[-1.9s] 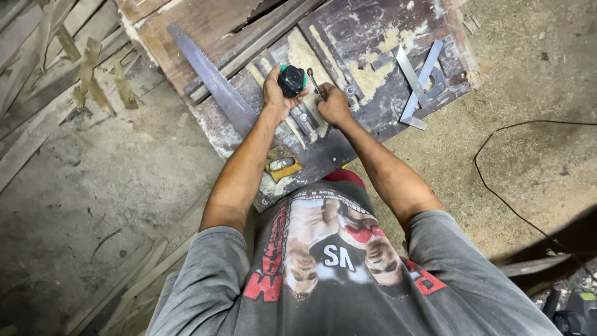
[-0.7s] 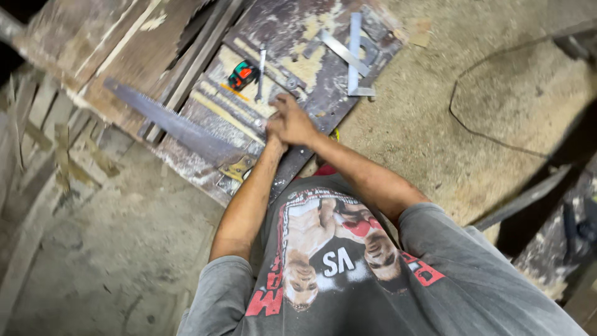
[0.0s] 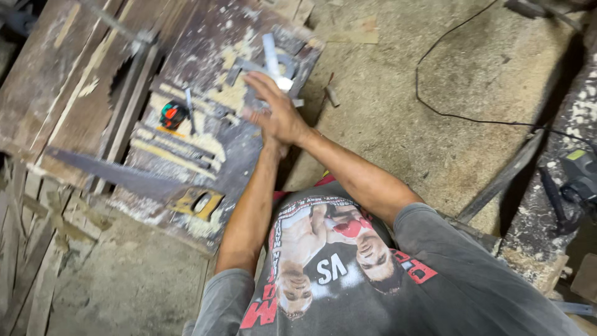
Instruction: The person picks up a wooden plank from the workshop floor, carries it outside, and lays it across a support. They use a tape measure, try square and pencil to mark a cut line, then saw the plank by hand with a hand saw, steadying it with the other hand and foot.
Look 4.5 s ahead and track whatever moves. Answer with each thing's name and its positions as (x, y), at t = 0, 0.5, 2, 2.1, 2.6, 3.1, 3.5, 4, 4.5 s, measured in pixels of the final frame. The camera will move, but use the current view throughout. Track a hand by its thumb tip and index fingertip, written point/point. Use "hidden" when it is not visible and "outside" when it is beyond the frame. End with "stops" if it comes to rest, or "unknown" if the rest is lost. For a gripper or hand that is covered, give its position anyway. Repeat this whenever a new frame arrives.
left hand: (267, 105)/(284, 96) (340, 71)/(345, 76) outside outside outside outside outside outside outside
right hand: (250, 112)/(250, 81) (364, 66)/(363, 67) outside outside outside outside outside outside outside

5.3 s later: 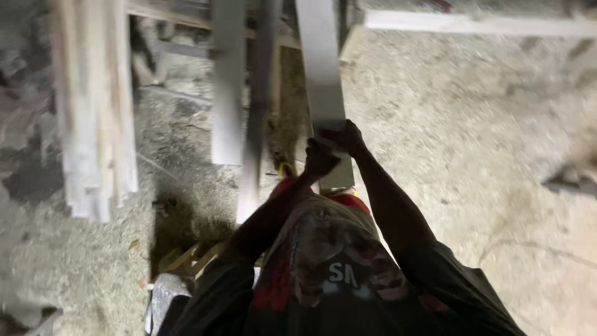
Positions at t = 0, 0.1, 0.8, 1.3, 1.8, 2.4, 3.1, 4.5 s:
long pale wooden plank: (323, 79) (346, 84) (417, 20) (416, 29) (410, 40) (454, 146) (451, 252) (290, 251)
left hand: (341, 160)/(330, 141) (354, 160)/(346, 155) (412, 57)/(418, 67) (397, 27)/(402, 38) outside/(397, 15) (433, 93)/(434, 107) (466, 214)/(455, 221) (335, 253)/(320, 252)
right hand: (321, 141)/(326, 129) (344, 144)/(352, 140) (426, 169)/(431, 160) (424, 129)/(427, 149) (385, 168)/(425, 159) (419, 252)/(458, 254) (345, 307)/outside (186, 213)/(178, 254)

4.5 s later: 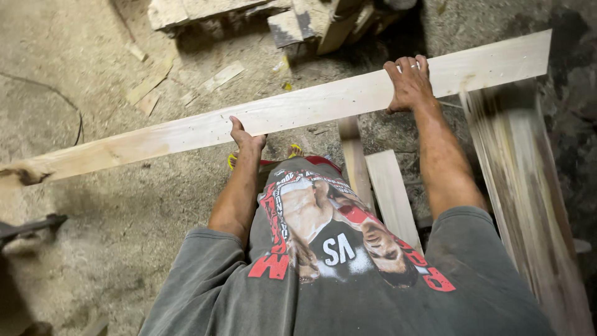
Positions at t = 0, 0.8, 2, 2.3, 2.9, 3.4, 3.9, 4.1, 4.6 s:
long pale wooden plank: (275, 113) (274, 116) (28, 157) outside outside outside outside outside outside
left hand: (229, 114)/(243, 105) (246, 105)/(262, 99) (29, 141)/(45, 130) outside/(15, 115) outside outside outside outside outside
right hand: (389, 112)/(387, 68) (399, 139)/(407, 97) (181, 108)/(169, 70) (133, 76)/(120, 45) outside outside outside outside outside

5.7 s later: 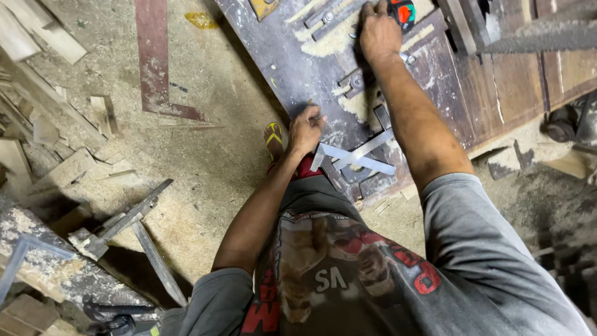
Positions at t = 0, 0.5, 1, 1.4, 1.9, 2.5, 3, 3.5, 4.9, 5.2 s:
yellow pencil: hidden hidden (384, 131) (339, 148) (287, 263) (289, 301) (296, 302) (293, 307) (280, 306) (276, 299)
metal try square: (366, 147) (366, 147) (361, 148) (322, 170) (283, 270) (266, 295) (277, 289) (277, 297) stops
left hand: (327, 115)/(319, 106) (324, 146)/(311, 135) (330, 166)/(318, 151) (306, 178)/(287, 168) (277, 236)/(260, 234) (254, 282)/(240, 275) (270, 267)/(260, 260) (296, 287)/(262, 271) (287, 282)/(259, 270) (286, 284)/(260, 271)

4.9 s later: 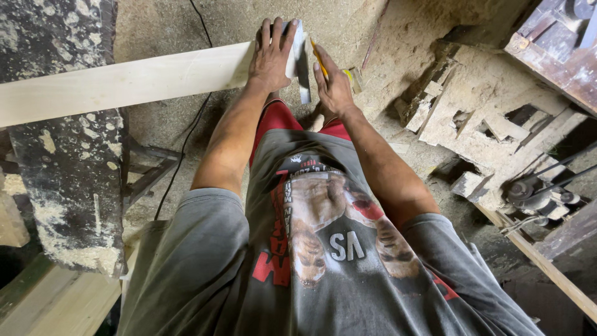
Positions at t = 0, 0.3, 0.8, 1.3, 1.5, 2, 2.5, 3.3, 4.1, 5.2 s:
yellow pencil: (320, 61) (313, 54) (319, 67) (338, 82) (345, 71) (495, 65) outside outside stops
metal try square: (301, 61) (301, 59) (304, 59) (303, 57) (319, 55) (524, 48) outside outside stops
long pale wooden plank: (147, 80) (144, 79) (148, 78) (129, 78) (129, 78) (129, 78) (129, 78) hidden hidden (136, 70)
left hand: (285, 81)/(291, 20) (284, 80)/(293, 21) (289, 80)/(295, 21) (283, 60)/(292, 21) (300, 34)/(308, 24) (448, 42)/(463, 1) (500, 38)/(506, 11) outside outside (325, 60)/(301, 13)
right hand: (316, 66)/(317, 46) (310, 55)/(309, 35) (317, 72)/(313, 52) (333, 88)/(337, 88) (334, 83)/(345, 74) (471, 71)/(480, 73) (593, 27)/outside outside outside (403, 16)/(400, 4)

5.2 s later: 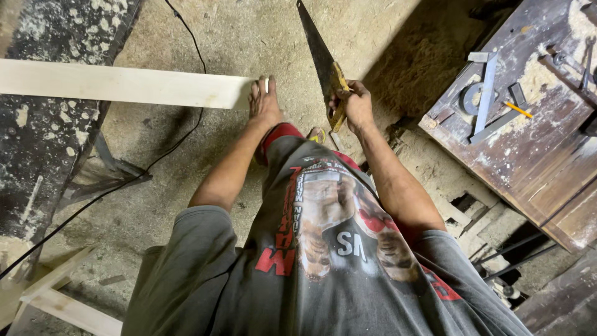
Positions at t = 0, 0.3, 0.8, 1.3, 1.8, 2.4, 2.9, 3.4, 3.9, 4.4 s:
long pale wooden plank: (131, 85) (134, 86) (113, 92) (124, 95) (121, 97) (116, 100) (111, 99) (107, 99) stops
hand saw with yellow handle: (324, 63) (316, 65) (263, 78) (231, 114) (217, 98) (218, 103) (215, 105) (215, 118) (221, 126) (222, 120)
left hand: (285, 114)/(271, 77) (271, 122)/(269, 75) (265, 124)/(273, 91) (225, 115)/(231, 89) (233, 92)/(232, 93) (230, 100)/(231, 99) (231, 98)/(229, 100) stops
right hand: (340, 91)/(339, 83) (323, 108)/(330, 85) (274, 122)/(286, 112) (238, 158)/(251, 146) (223, 150)/(235, 138) (218, 155)/(233, 143) (218, 162)/(231, 150) (216, 177)/(229, 165) (219, 192)/(232, 176) (221, 187)/(233, 170)

